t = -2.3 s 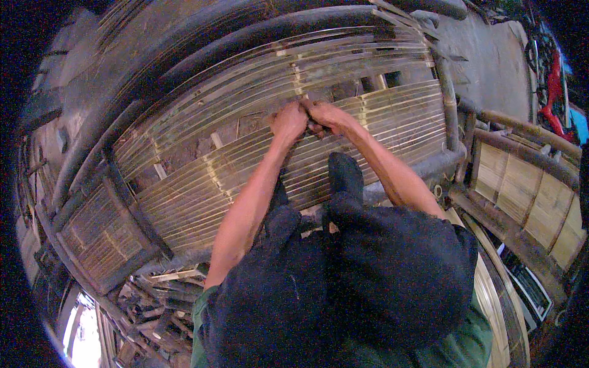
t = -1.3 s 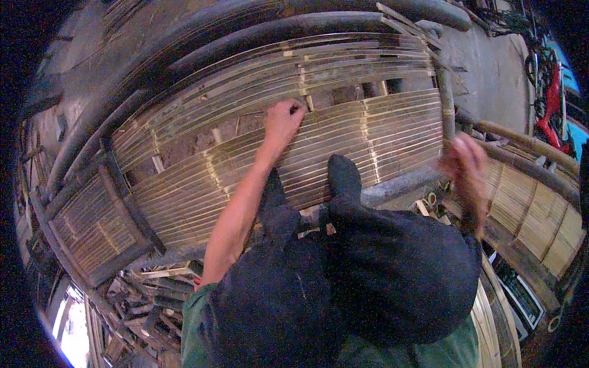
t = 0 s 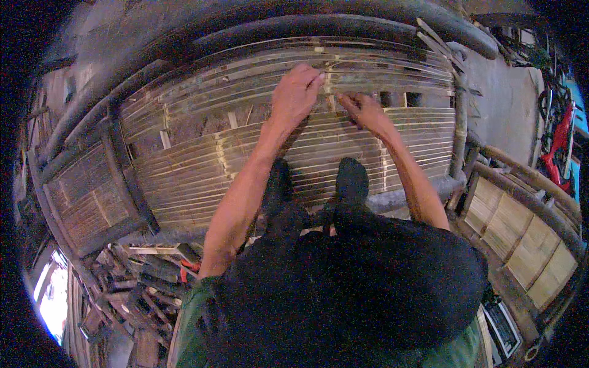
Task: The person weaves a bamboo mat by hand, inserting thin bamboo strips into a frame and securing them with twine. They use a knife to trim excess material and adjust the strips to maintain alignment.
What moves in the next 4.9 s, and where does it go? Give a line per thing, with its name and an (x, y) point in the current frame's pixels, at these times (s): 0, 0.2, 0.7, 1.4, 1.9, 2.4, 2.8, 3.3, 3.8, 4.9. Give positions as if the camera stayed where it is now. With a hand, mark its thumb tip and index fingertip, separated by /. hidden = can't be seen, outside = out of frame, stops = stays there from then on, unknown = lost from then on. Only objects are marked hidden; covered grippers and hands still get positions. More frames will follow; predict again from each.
thin twine strand: (331, 70) (338, 79) (311, 102) hidden hidden hidden hidden hidden hidden hidden
thin twine strand: hidden hidden hidden hidden (247, 156) (230, 118) (248, 113) (245, 114) (283, 52) (240, 119)
left hand: (325, 77)/(321, 77) (335, 80)/(332, 77) (316, 118)/(313, 112) (238, 136)/(227, 127) (236, 132)/(235, 126) (243, 133)/(236, 123) (240, 122)/(239, 123) (235, 117)/(236, 112) (233, 119)/(235, 115) (234, 120)/(233, 119)
right hand: (337, 96)/(339, 106) (337, 100)/(339, 94) (324, 99)/(325, 105) (392, 115)/(394, 113) (253, 150)/(267, 144) (249, 110)/(249, 102) (257, 115)/(264, 109) (247, 113)/(254, 121) outside (241, 121)/(250, 118)

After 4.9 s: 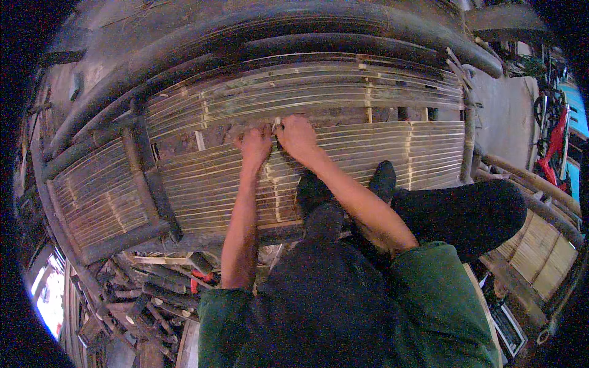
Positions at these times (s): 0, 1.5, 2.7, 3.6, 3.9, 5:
thin twine strand: (275, 127) (322, 110) (249, 122) (283, 121) (284, 123) (277, 122)
left hand: (268, 128)/(265, 127) (285, 147)/(282, 141) (218, 111)/(232, 117) (278, 125)/(276, 123) (278, 129)/(277, 130) (274, 129)/(272, 125)
right hand: (278, 128)/(286, 127) (369, 101)/(377, 105) (286, 129)/(276, 121) (294, 125)/(288, 117) (294, 122)/(291, 117) (282, 121)/(290, 123)

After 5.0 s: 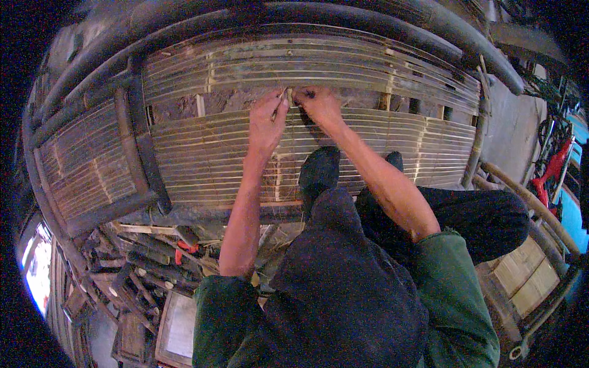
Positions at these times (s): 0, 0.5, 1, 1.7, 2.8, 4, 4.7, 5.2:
thin twine strand: (288, 94) (292, 94) (290, 92) (290, 92) (252, 103) (310, 105) hidden hidden
left hand: (286, 101)/(283, 97) (290, 102)/(287, 105) (291, 104)/(287, 107) (293, 108)/(289, 107) (242, 109)/(253, 132) (282, 108)/(279, 97) (216, 137)/(208, 140) (237, 157)/(231, 155)
right hand: (294, 94)/(301, 97) (300, 89)/(308, 91) (296, 91)/(309, 89) (296, 94)/(301, 95) (304, 97)/(303, 94) (306, 100)/(303, 113) (304, 97)/(308, 99) (213, 139)/(226, 136)

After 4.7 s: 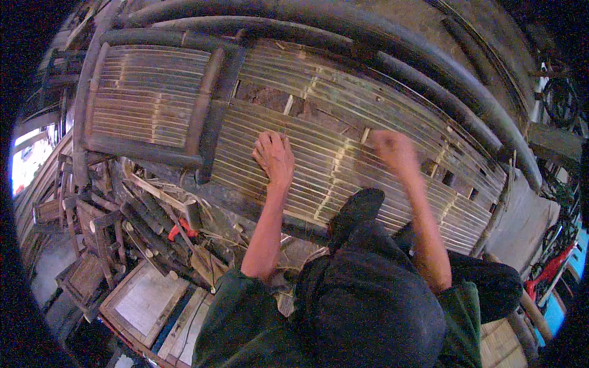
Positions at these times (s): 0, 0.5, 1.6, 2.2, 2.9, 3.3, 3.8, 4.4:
thin twine strand: hidden (289, 149) (289, 124) (230, 157) (294, 130) (307, 103) (296, 119) (299, 120)
left hand: (287, 138)/(278, 137) (301, 163)/(295, 159) (284, 145)/(282, 149) (215, 210)/(211, 206) (279, 110)/(275, 110) (278, 110)/(276, 104) (277, 106)/(273, 109) (279, 106)/(274, 109)
right hand: (378, 139)/(379, 143) (284, 138)/(295, 142) (299, 100)/(294, 109) (260, 135)/(261, 144) (297, 132)/(300, 142) (310, 112)/(322, 115) (301, 122)/(312, 128) (303, 126)/(318, 131)

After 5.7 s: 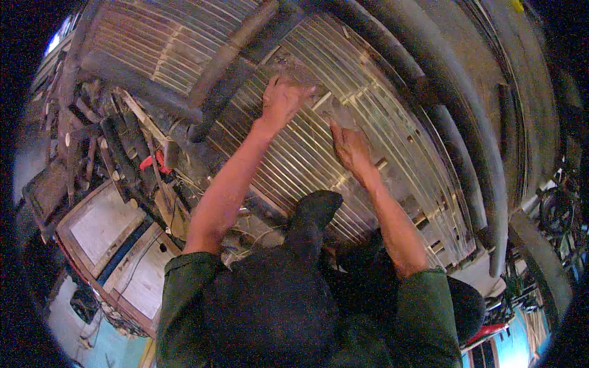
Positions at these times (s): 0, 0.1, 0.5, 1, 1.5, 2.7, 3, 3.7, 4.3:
thin twine strand: (327, 115) (334, 117) (319, 117) (320, 107) (400, 118) (322, 94) (318, 99) (323, 119) (372, 94)
left hand: (308, 92)/(304, 88) (316, 96)/(311, 92) (316, 93)/(310, 78) (316, 92)/(311, 86) (313, 107)/(312, 95) (320, 87)/(312, 81) (317, 90)/(314, 89) (311, 95)/(313, 99) (318, 110)/(323, 109)
right hand: (332, 133)/(338, 135) (336, 127)/(341, 136) (319, 126)/(327, 119) (316, 119)/(323, 119) (460, 128)/(455, 101) (327, 90)/(318, 99) (317, 110)/(319, 102) (329, 143)/(335, 147) (433, 90)/(356, 65)

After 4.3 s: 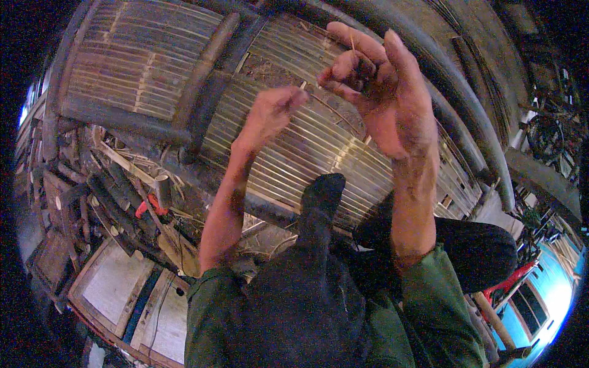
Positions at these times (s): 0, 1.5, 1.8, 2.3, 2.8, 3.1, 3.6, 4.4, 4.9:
long thin bamboo strip: (390, 140) (390, 140) (384, 142) (356, 129) (358, 137) (365, 139) (373, 151) (368, 150) (371, 155)
thin twine strand: (348, 51) (290, 124) hidden hidden hidden hidden hidden hidden hidden
left hand: (299, 97)/(303, 96) (205, 183)/(214, 180) (255, 236)/(250, 246) (297, 79)/(295, 70) (286, 90)/(289, 83) (286, 91)/(290, 80) (280, 88)/(277, 79) (339, 131)/(335, 122) (330, 127)/(329, 118)
right hand: (393, 30)/(327, 35) (298, 118)/(289, 127) (372, 117)/(373, 113) (363, 126)/(368, 121) (346, 132)/(351, 131) (346, 133)/(352, 131) (370, 157)/(384, 145) (409, 178)/(410, 174) (446, 206)/(449, 201)

